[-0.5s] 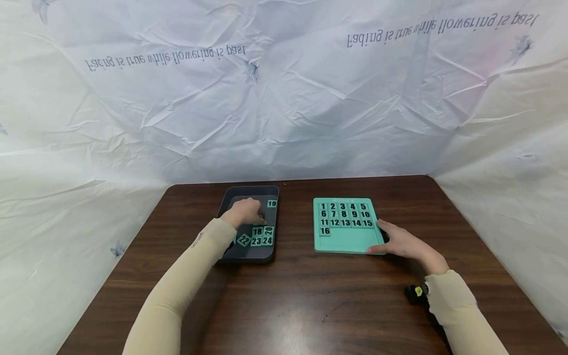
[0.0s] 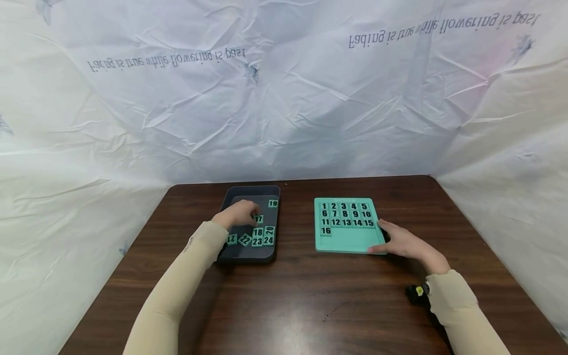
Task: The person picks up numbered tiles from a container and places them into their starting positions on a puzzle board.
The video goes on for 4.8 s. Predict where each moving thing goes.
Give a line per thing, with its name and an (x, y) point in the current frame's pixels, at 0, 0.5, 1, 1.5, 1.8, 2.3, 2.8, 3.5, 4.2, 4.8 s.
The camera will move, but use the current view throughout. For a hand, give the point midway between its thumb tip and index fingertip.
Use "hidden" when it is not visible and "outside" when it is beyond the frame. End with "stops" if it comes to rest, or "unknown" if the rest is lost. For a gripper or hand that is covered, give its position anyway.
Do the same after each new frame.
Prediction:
green number 17 tile: (258, 219) (266, 197) (308, 194) (335, 221) (337, 228) stops
left hand: (261, 222) (269, 200) (310, 196) (339, 224) (340, 233) (341, 237) (342, 237) (340, 235) (300, 200) (268, 215)

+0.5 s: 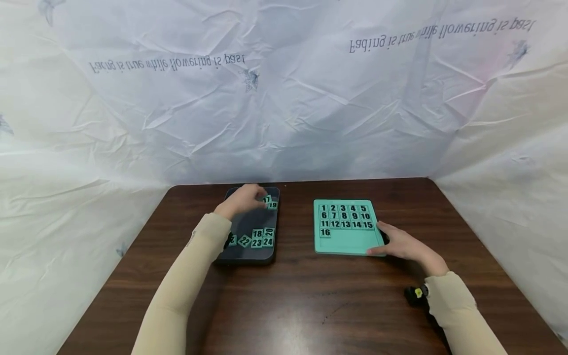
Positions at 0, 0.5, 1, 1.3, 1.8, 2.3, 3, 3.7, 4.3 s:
green number 17 tile: (266, 199) (308, 196) (335, 223) (337, 230) stops
left hand: (269, 203) (310, 198) (339, 226) (341, 235) (341, 238) (342, 239) (340, 237) (300, 203) (269, 218)

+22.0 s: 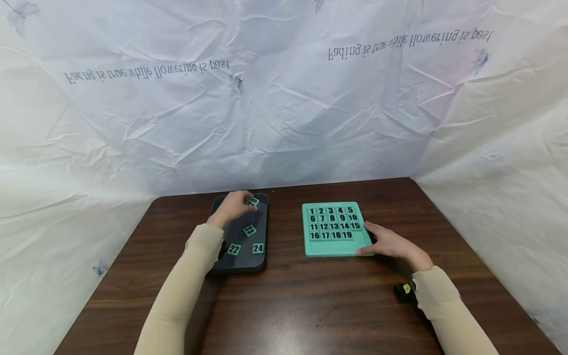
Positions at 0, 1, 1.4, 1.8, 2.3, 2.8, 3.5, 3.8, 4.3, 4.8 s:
green number 20 tile: (253, 201) (311, 185) (346, 195) (363, 219) (360, 229) (362, 234) stops
left hand: (256, 203) (315, 186) (352, 198) (369, 222) (366, 232) (365, 238) (362, 236) (362, 238) (347, 225) (296, 206)

